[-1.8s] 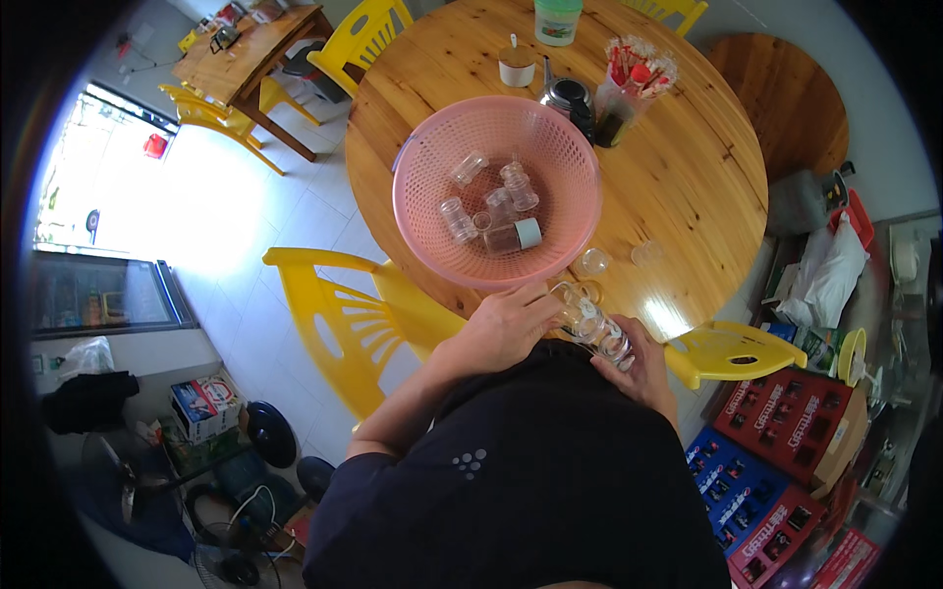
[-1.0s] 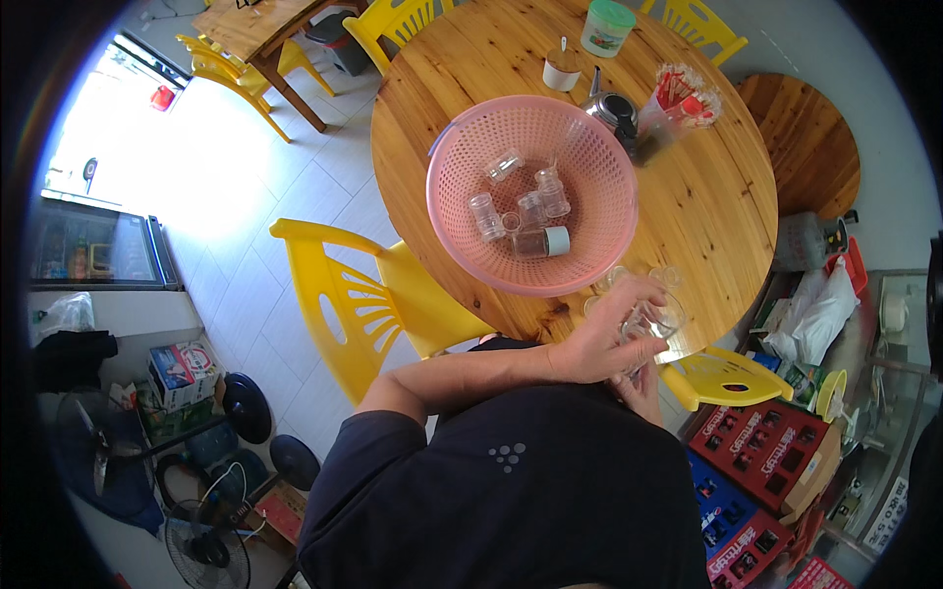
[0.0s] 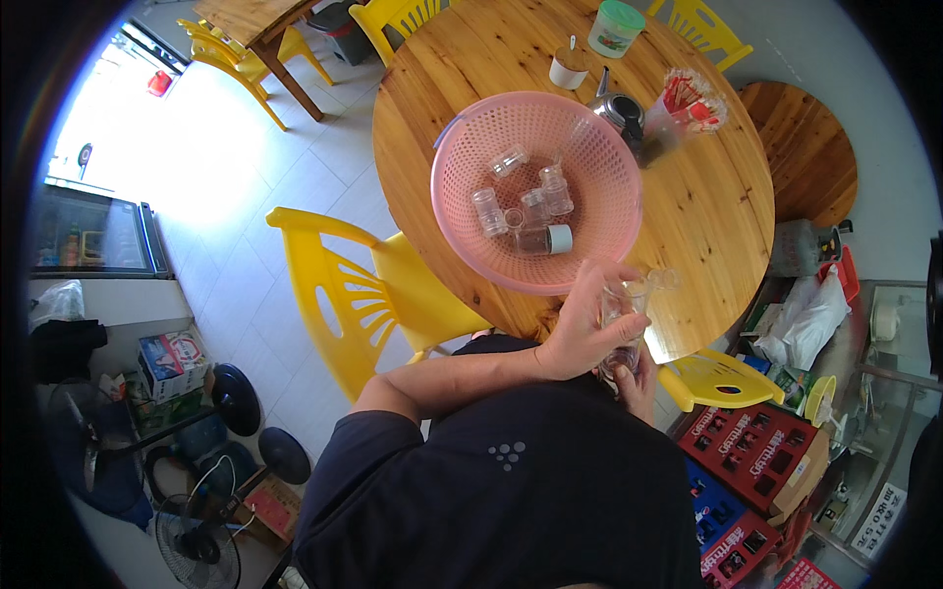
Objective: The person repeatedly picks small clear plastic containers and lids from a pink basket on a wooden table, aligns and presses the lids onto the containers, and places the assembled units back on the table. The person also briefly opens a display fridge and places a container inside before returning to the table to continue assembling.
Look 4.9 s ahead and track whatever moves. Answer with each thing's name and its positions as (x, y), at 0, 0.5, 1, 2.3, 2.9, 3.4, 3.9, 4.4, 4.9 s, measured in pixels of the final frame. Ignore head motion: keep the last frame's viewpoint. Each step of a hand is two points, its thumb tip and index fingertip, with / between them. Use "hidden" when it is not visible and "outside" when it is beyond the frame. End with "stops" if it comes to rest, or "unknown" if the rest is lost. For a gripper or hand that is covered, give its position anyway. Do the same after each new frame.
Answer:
stack of clear drinking glasses: (620, 355) (625, 386) (631, 410) (580, 431) (537, 461) (473, 510) (563, 459) (650, 403) (647, 388)
small clear drinking glass: (623, 305) (633, 329) (631, 385) (449, 463) (504, 507) (496, 529) (565, 499) hidden hidden
left hand: (641, 320)/(633, 287) (642, 356)/(647, 319) (643, 397)/(639, 355) (405, 451)/(436, 431) (522, 505)/(475, 464) (520, 531)/(470, 512) (577, 501)/(548, 447) (547, 323)/(544, 298) (542, 162)/(549, 153)
right hand: (618, 363)/(616, 331) (613, 400)/(617, 363) (622, 434)/(625, 406) (584, 447)/(601, 422) (531, 441)/(517, 458) (463, 507)/(458, 509) (567, 433)/(544, 440) (676, 373)/(647, 376) (677, 366)/(651, 363)

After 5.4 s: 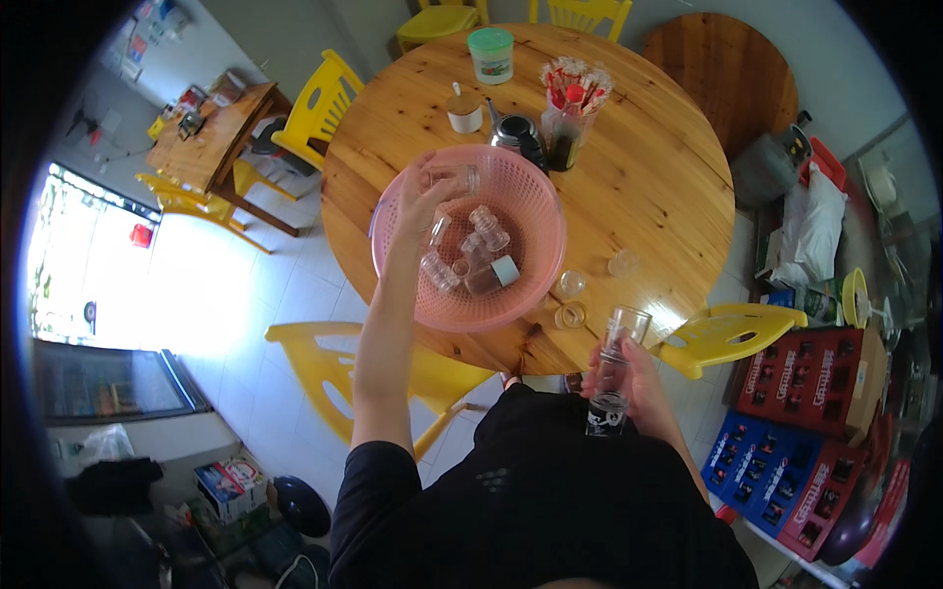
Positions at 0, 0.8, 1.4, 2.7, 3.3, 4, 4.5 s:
stack of clear drinking glasses: (614, 371) (594, 487) outside outside outside outside outside
small clear drinking glass: (458, 180) (529, 460) outside outside outside outside outside
left hand: (449, 174)/(440, 155) (535, 452)/(509, 422) outside outside outside outside outside
right hand: (627, 338)/(604, 349) (573, 487)/(565, 485) outside outside outside outside outside

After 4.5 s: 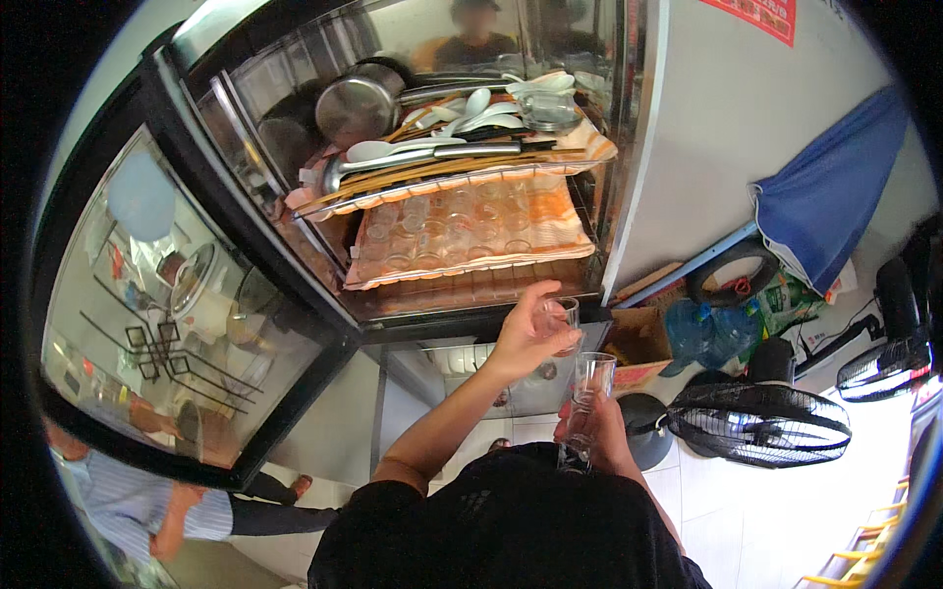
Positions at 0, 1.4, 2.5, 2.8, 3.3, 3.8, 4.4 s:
stack of clear drinking glasses: (586, 409) hidden hidden hidden hidden (538, 205) hidden
left hand: (573, 336)/(559, 290) (534, 167)/(531, 153) (542, 184)/(547, 166) (542, 187)/(550, 169) (541, 195)/(553, 178) (526, 210)/(547, 195) (470, 209)/(474, 198)
right hand: (599, 391)/(576, 390) (527, 160)/(551, 160) (517, 178)/(537, 194) (522, 182)/(539, 198) (532, 178)/(546, 193) (520, 228)/(534, 219) (544, 189)/(558, 185)

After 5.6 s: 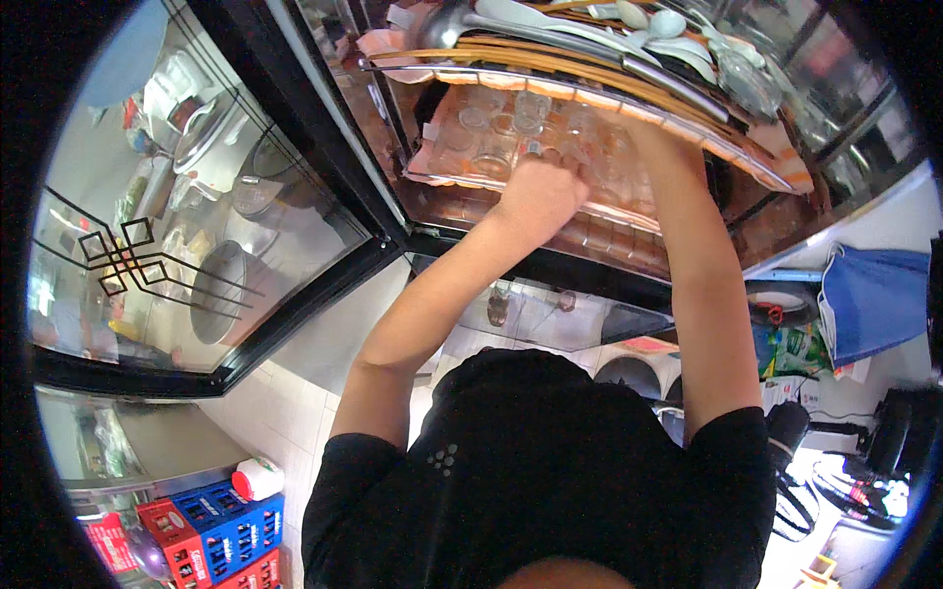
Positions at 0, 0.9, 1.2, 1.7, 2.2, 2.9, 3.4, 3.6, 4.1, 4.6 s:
left hand: (565, 187)/(570, 170) (572, 186)/(587, 159) (587, 190)/(605, 166) (645, 209)/(663, 192) (661, 209)/(673, 194) (627, 218)/(624, 181) (649, 226)/(667, 204) (646, 214)/(667, 197) (637, 209)/(660, 185) (631, 217)/(661, 188)
right hand: (606, 79)/(622, 72) (606, 76)/(621, 72) (614, 80)/(627, 77) (668, 93)/(667, 98) (671, 99)/(664, 104) (669, 121)/(661, 126) unknown

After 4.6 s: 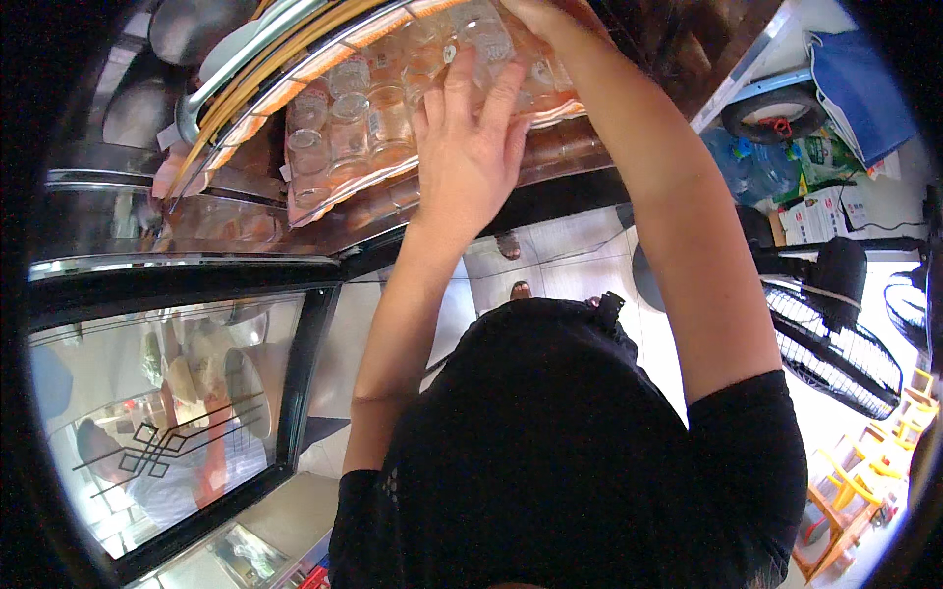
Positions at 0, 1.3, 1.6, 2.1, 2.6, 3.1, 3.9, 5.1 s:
left hand: (522, 120)/(528, 68) (551, 112)/(569, 88) (527, 159)/(546, 124) (515, 142)/(501, 91) (523, 116)/(494, 64) (526, 106)/(508, 67) (403, 104)/(406, 70) (340, 123)/(308, 96)

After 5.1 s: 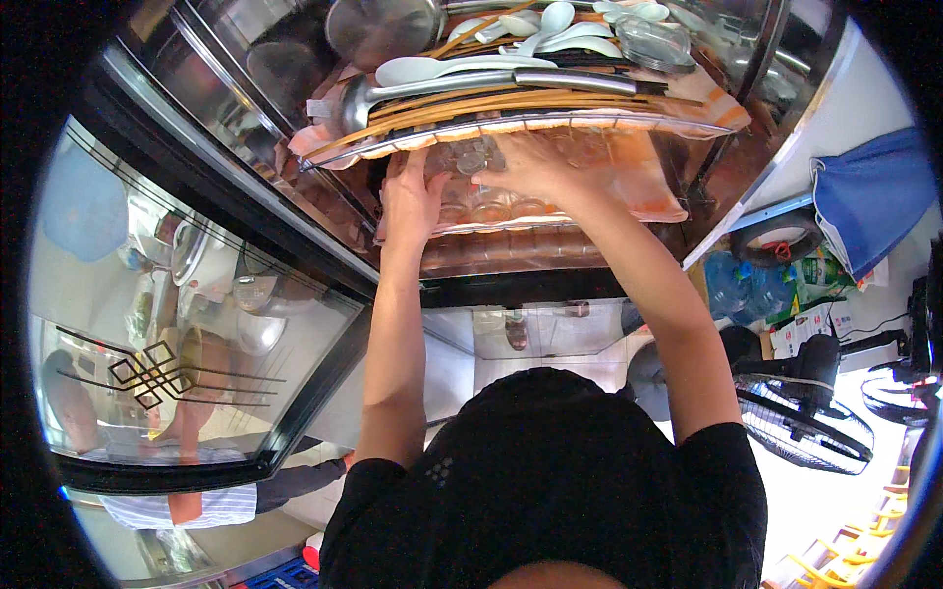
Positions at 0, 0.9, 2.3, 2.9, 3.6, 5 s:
left hand: (443, 174)/(427, 140) (422, 200)/(403, 164) (486, 285)/(489, 274) (506, 294)/(508, 283) (527, 367)/(527, 355) (530, 546)/(528, 535)
right hand: (474, 177)/(483, 126) (503, 203)/(508, 154) (598, 100)/(601, 95) (603, 107)/(605, 105) (640, 110)/(631, 103) (563, 582)/(570, 573)

